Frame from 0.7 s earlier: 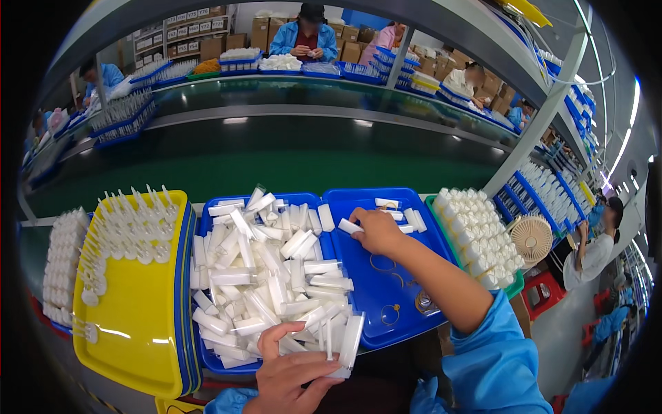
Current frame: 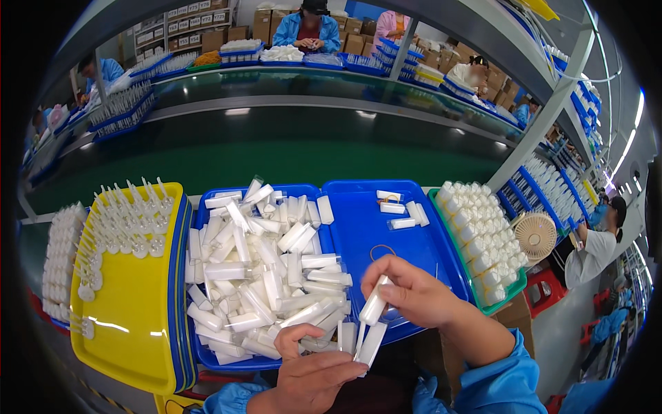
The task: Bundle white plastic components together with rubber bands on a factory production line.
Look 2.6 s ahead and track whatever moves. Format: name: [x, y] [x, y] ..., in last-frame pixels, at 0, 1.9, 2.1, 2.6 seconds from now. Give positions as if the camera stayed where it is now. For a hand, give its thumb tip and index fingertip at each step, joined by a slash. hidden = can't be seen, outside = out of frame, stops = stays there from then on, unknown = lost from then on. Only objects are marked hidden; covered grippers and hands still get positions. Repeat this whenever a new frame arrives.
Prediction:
white plastic component: [375, 300] [372, 289] [380, 299] [403, 333]
bunch of white plastic components: [359, 345] [357, 340] [362, 345] [380, 361]
left hand: [354, 369]/[359, 367] [357, 371]/[359, 365] [363, 375]/[365, 369] [378, 392]/[381, 386]
right hand: [378, 292]/[364, 282] [369, 284]/[345, 245] [384, 295]/[361, 257] [401, 326]/[385, 294]

